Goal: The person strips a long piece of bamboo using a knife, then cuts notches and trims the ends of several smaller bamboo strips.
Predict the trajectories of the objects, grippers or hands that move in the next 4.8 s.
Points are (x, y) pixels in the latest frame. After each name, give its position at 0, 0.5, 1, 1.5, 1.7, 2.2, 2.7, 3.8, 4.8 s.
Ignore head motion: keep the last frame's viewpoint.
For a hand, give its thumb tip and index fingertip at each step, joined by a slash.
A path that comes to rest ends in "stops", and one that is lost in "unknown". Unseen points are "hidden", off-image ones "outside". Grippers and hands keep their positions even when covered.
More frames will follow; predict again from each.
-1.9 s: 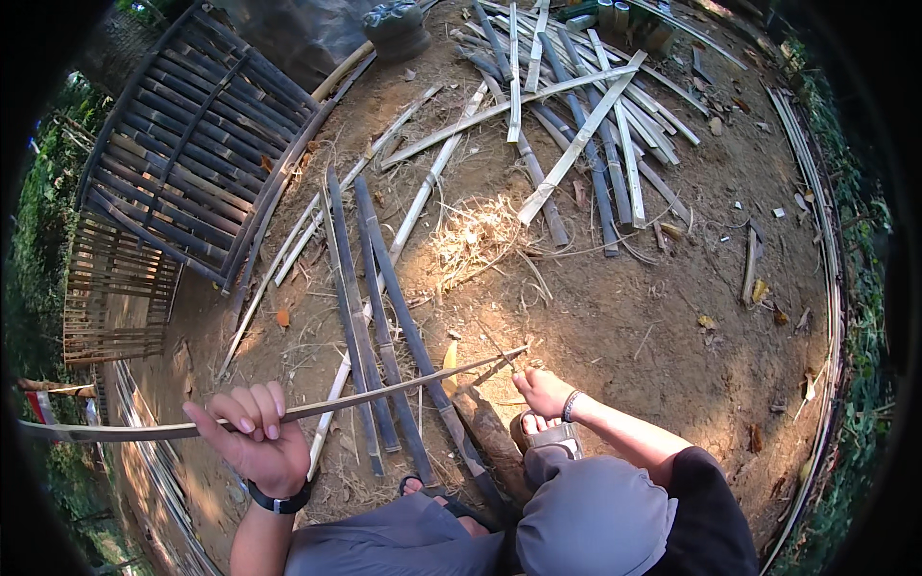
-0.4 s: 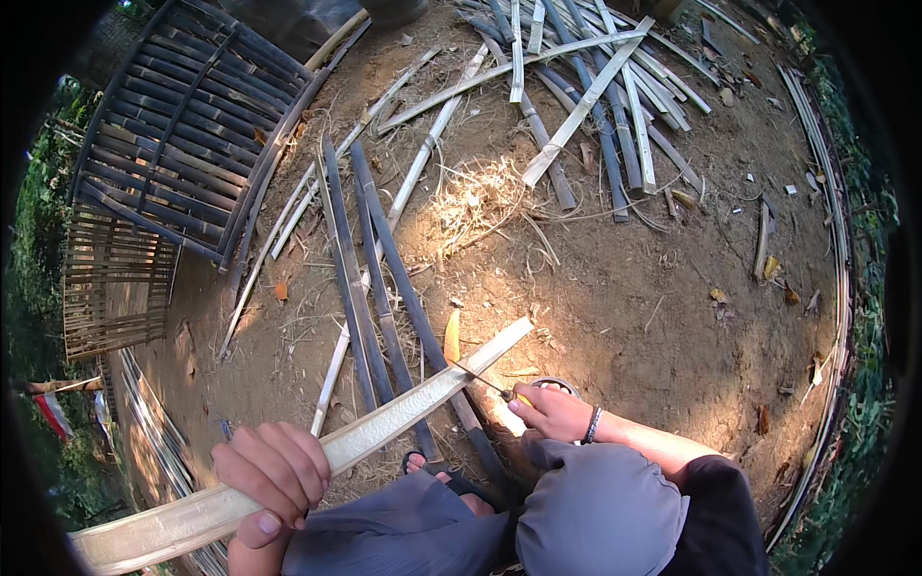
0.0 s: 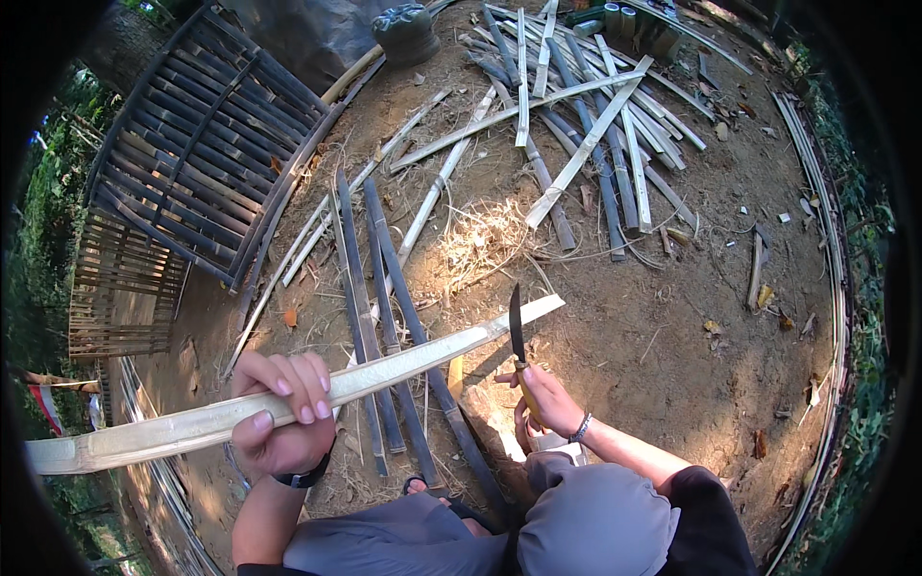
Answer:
long flat bamboo strip: (346, 384) (347, 390) (358, 406) (361, 409) (360, 409) (369, 410) (369, 395) (356, 364) (362, 380)
knife with yellow handle: (520, 353) (493, 371) (511, 356) (510, 349) (506, 356) (524, 344) (539, 330) (537, 318) (563, 315)
left hand: (254, 414)/(269, 381) (112, 446)/(137, 448) (118, 464)/(151, 487) (124, 478)/(156, 501) (125, 478)/(157, 501) (126, 488)/(158, 509) (124, 452)/(150, 477) (145, 386)/(159, 399) (155, 411)/(170, 420)
right hand: (527, 372)/(519, 387) (510, 388)/(519, 381) (520, 377)/(536, 381) (518, 372)/(534, 376) (514, 376)/(531, 378) (528, 368)/(540, 373) (538, 346)/(547, 357) (551, 337)/(565, 335) (568, 339)/(572, 339)

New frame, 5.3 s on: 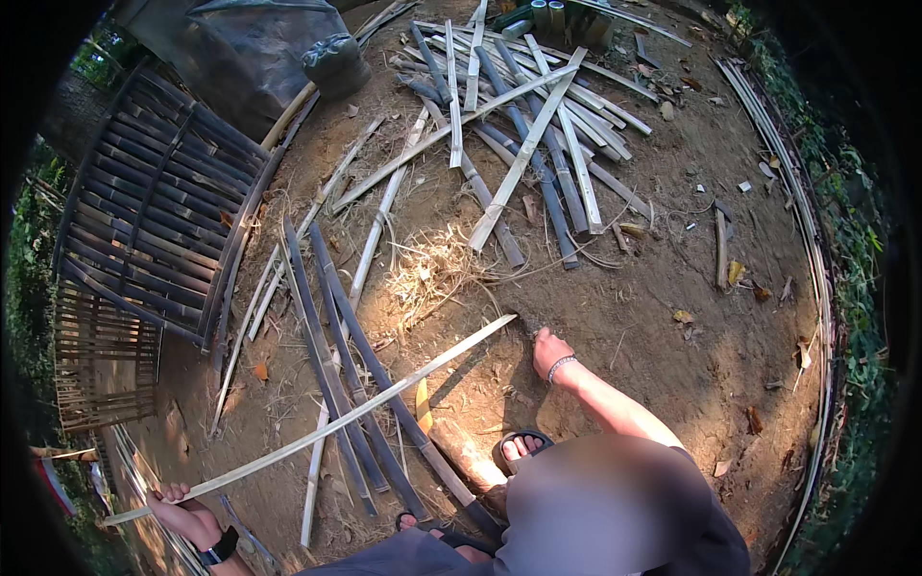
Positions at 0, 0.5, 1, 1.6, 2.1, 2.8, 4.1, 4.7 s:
long flat bamboo strip: (326, 429) (322, 459) (324, 471) (322, 474) (321, 478) (322, 468) (327, 462) (327, 461)
knife with yellow handle: (527, 328) (474, 379) (470, 373) (471, 366) (485, 358) (493, 361) (494, 353) (501, 346)
left hand: (146, 490)/(157, 495) (132, 545)/(151, 550) (148, 570)/(163, 569) (149, 575)/(164, 573) (149, 575)/(163, 573) (145, 564)/(160, 566) (142, 559)/(157, 561) (141, 558)/(154, 559)
right hand: (536, 349)/(539, 345) (482, 394)/(497, 389) (485, 394)/(498, 388) (485, 392)/(494, 384) (501, 384)/(508, 376) (506, 383)/(511, 374) (520, 364)/(521, 357) (522, 359)/(525, 354)

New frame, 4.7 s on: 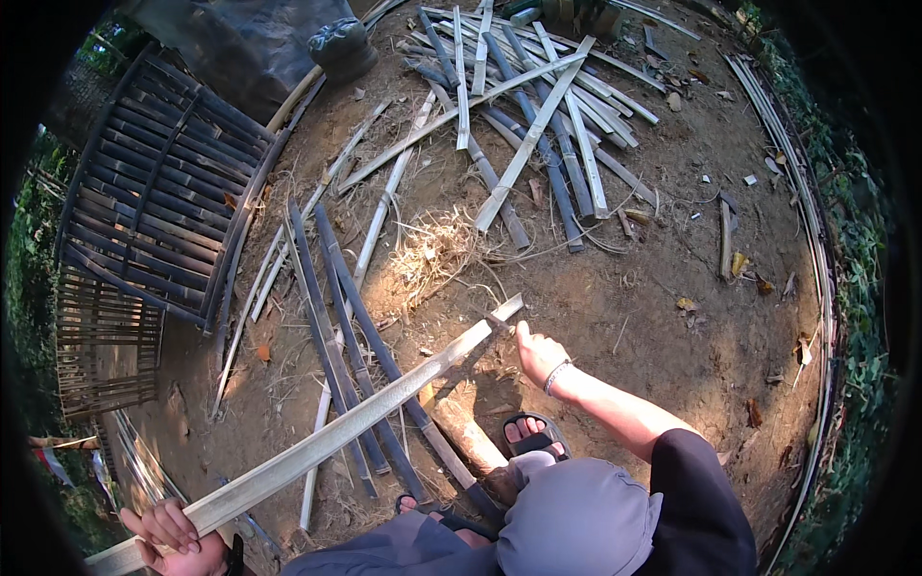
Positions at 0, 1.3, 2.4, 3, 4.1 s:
knife with yellow handle: (507, 327) (534, 315) (534, 315) (477, 357) (506, 344)
right hand: (528, 341)/(531, 335) (540, 338)/(543, 332) (547, 327)/(554, 324) (492, 377)/(508, 374) (512, 368)/(525, 367)

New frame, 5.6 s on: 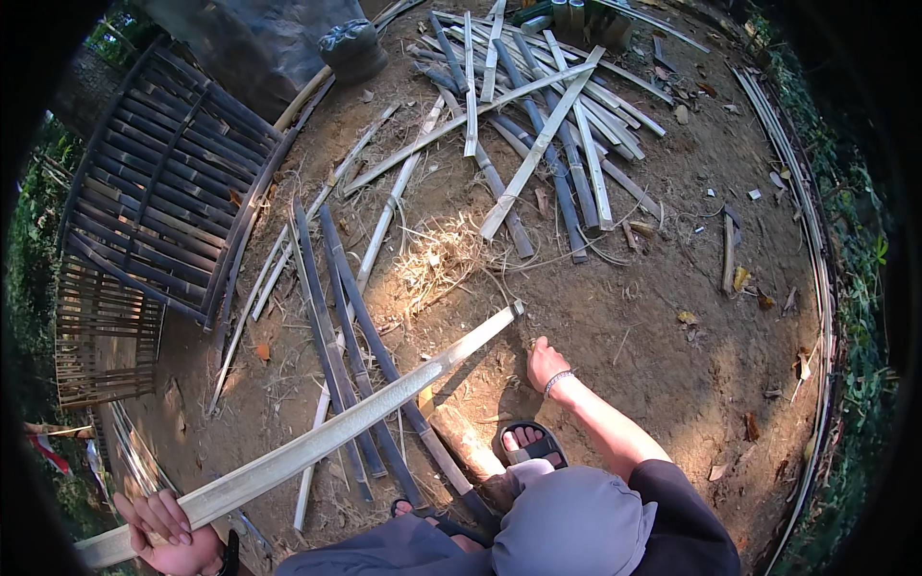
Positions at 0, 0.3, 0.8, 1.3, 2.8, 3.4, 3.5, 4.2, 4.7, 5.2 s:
long flat bamboo strip: (329, 436) (328, 434) (349, 447) (347, 445) (332, 432) (328, 427) (326, 422) (323, 408) (308, 430) (310, 466)
knife with yellow handle: (529, 328) (526, 328) (490, 352) (522, 327) (471, 366) (501, 343) (513, 332) (528, 322) (466, 366) (461, 367)
left hand: (130, 522)/(142, 530) (128, 519)/(141, 525) outside (156, 572)/(152, 564) (133, 529)/(142, 536) (128, 498)/(143, 513) (123, 486)/(137, 500) (144, 453)/(152, 463) (133, 494)/(144, 501) (161, 566)/(162, 558)
right hand: (529, 351)/(541, 351) (524, 351)/(537, 350) (502, 369)/(516, 365) (526, 350)/(540, 348) (481, 394)/(495, 387) (507, 364)/(521, 365) (519, 355)/(530, 355) (542, 349)/(546, 345) (477, 389)/(495, 384) (474, 399)/(494, 392)

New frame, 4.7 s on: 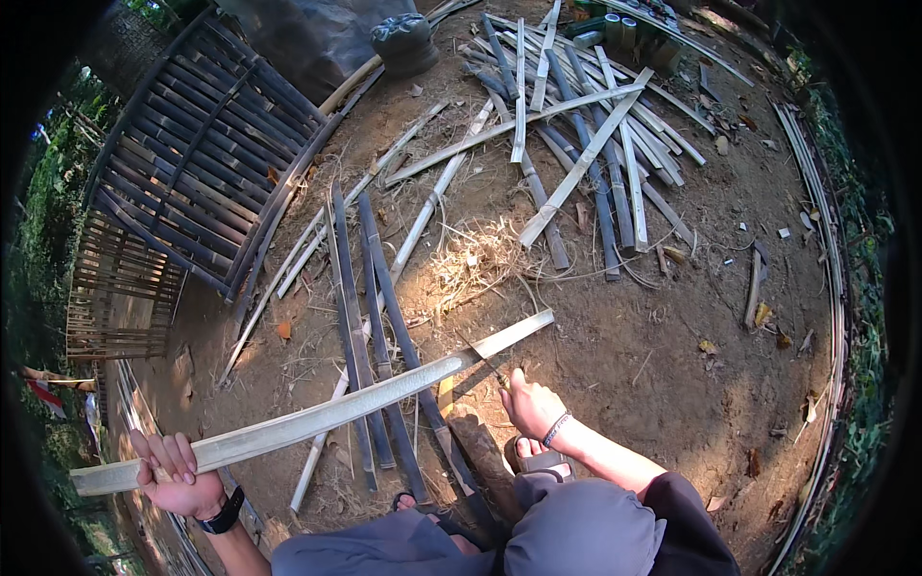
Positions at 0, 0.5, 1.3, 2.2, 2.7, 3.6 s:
long flat bamboo strip: (334, 413) (335, 449) (384, 472) (333, 441) (353, 445) (250, 418)
knife with yellow handle: (494, 370) (492, 370) (526, 372) (528, 354) (501, 386) (547, 342)
left hand: (139, 455)/(150, 463) (160, 533)/(161, 524) outside (114, 529)/(147, 521) (120, 550)/(169, 552) unknown
right hand: (502, 393)/(520, 391) (501, 402)/(520, 398) (538, 397)/(555, 392) (536, 388)/(553, 384) (519, 406)/(534, 400) (543, 373)/(563, 365)

